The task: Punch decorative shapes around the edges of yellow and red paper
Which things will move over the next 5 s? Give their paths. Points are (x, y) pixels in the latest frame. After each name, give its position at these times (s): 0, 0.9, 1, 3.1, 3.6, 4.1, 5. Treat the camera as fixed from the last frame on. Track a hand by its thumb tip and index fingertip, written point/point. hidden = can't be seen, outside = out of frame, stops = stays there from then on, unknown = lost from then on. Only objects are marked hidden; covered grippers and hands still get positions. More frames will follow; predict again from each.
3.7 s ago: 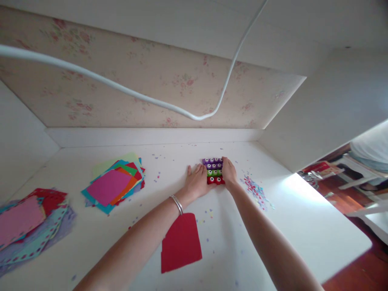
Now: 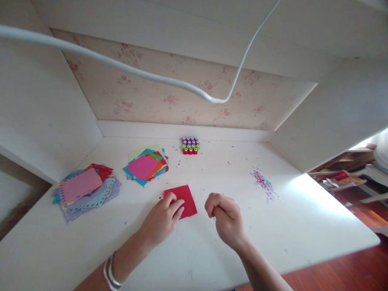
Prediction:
red craft punch: (195, 151) (195, 151) (195, 151) (195, 151) (195, 151) (195, 151) (195, 189)
right hand: (217, 212)/(212, 221) (167, 223)/(139, 216) (173, 169)/(165, 169) unknown

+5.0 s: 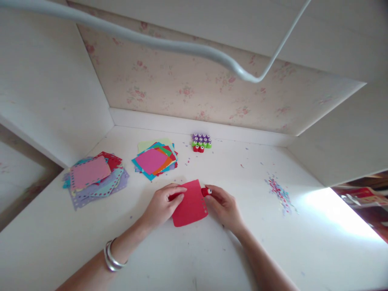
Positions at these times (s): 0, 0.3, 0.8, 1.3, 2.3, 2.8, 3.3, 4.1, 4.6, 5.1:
red craft punch: (206, 192) (206, 192) (205, 193) (205, 193) (202, 196) (201, 198) (198, 200) stops
left hand: (183, 194)/(188, 192) (183, 194)/(188, 191) (183, 194)/(188, 191) (182, 193)/(187, 190) (186, 198)/(188, 184) (186, 200)/(188, 185) (186, 201)/(187, 188) (192, 213)/(192, 196) stops
right hand: (208, 197)/(206, 187) (207, 197)/(205, 188) (207, 198)/(205, 188) (207, 197)/(205, 188) (204, 201)/(201, 194) (203, 203)/(199, 195) (208, 200)/(200, 196) (208, 205)/(197, 200) (209, 203)/(196, 205) (213, 202)/(196, 207)

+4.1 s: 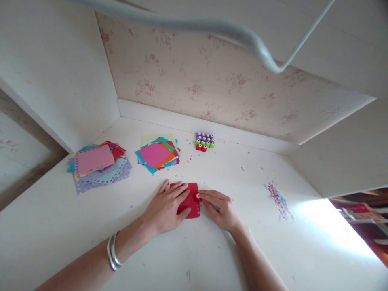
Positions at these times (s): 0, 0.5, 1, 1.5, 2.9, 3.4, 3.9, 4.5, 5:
red paper sheet: (187, 201) (187, 202) (189, 203) (188, 201) (189, 202) (187, 201) (181, 207) (186, 210) (185, 211)
red craft punch: (197, 196) (196, 196) (197, 197) (203, 198) (253, 183) stops
red craft punch: (204, 148) (204, 148) (204, 148) (204, 148) (204, 148) (204, 147) (209, 174) (208, 194) (205, 197)
left hand: (191, 208)/(191, 192) (191, 209)/(191, 192) (189, 206)/(192, 190) (189, 209)/(192, 193) (189, 209)/(194, 194) (186, 198)/(186, 184) (181, 195)/(189, 185) (188, 194)/(191, 189) (187, 195)/(191, 191)
right hand: (207, 202)/(197, 197) (208, 200)/(196, 201) (212, 200)/(195, 204) (215, 198)/(201, 198) (253, 180)/(251, 172) (208, 152)/(203, 145) (209, 175)/(208, 171) (208, 198)/(208, 191) (205, 202)/(205, 194)

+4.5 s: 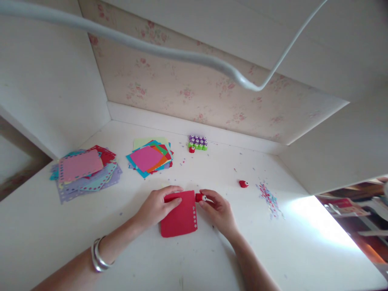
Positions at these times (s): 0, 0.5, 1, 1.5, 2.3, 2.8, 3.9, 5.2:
red paper sheet: (178, 214) (177, 215) (179, 216) (183, 214) (182, 213) (184, 219) (186, 212) (186, 212)
red craft punch: (200, 197) (197, 200) (192, 202) (190, 203) (188, 201) hidden (230, 199) (249, 184)
left hand: (181, 198)/(184, 192) (180, 199)/(184, 194) (179, 199)/(184, 193) (183, 222)/(187, 204) (185, 219)/(188, 199) (199, 212)/(203, 191) (185, 213)/(191, 201) (185, 213)/(191, 200)
right hand: (201, 201)/(201, 193) (198, 205)/(197, 197) (200, 203)/(194, 197) (199, 207)/(191, 202) (200, 208)/(186, 209) (201, 206)/(192, 210) (234, 202)/(227, 198) (255, 184)/(252, 177)

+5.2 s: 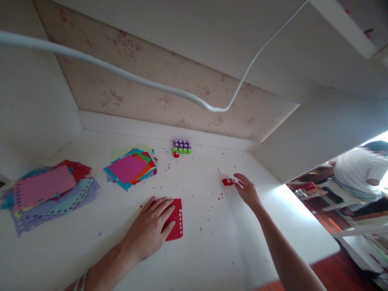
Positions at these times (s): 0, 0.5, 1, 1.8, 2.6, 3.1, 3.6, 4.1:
red paper sheet: (173, 219) (170, 221) (164, 225) (167, 225) (165, 228) (164, 228) (165, 229) (171, 227)
red craft punch: (176, 154) (176, 154) (179, 167) (185, 198) (183, 202) (182, 203) (180, 206) (179, 207)
left hand: (172, 220)/(178, 206) (169, 212)/(170, 199) (164, 207)/(166, 205) (169, 204)/(169, 211) (168, 206)/(169, 211) (166, 204)/(168, 212) (168, 206)/(170, 210) (172, 221)/(173, 210)
right hand: (236, 182)/(234, 175) (184, 165)/(181, 158) (180, 167)/(177, 166) (187, 203)/(184, 198) (184, 206)/(182, 200) (182, 208)/(181, 203) (180, 211)/(178, 205) (186, 209)/(178, 206)

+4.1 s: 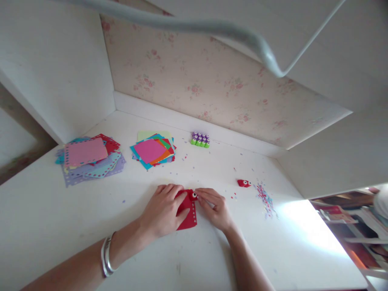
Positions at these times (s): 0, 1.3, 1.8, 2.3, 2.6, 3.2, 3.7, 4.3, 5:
red paper sheet: (185, 211) (185, 217) (184, 215) (183, 210) (184, 209) (184, 209) (184, 210) (182, 209) (177, 211)
red craft punch: (193, 196) hidden (194, 196) (212, 201) (218, 199) (258, 185) (256, 185) (253, 184) (253, 184)
green craft punch: (207, 145) (207, 145) (207, 145) (207, 145) (207, 145) (207, 145) (207, 145) (208, 146) (203, 178)
left hand: (187, 207)/(189, 197) (194, 198)/(202, 192) (188, 198)/(194, 192) (185, 199)/(191, 194) (185, 198)/(191, 195) (185, 197)/(190, 195) (185, 197)/(191, 195) (184, 198)/(184, 188) (181, 195)/(183, 190)
right hand: (201, 199)/(194, 194) (206, 199)/(194, 203) (208, 199)/(192, 199) (216, 197)/(212, 191) (219, 199)/(213, 198) (261, 186)/(255, 183) (255, 182)/(253, 176) (211, 150)/(208, 142) (205, 180)/(204, 175)

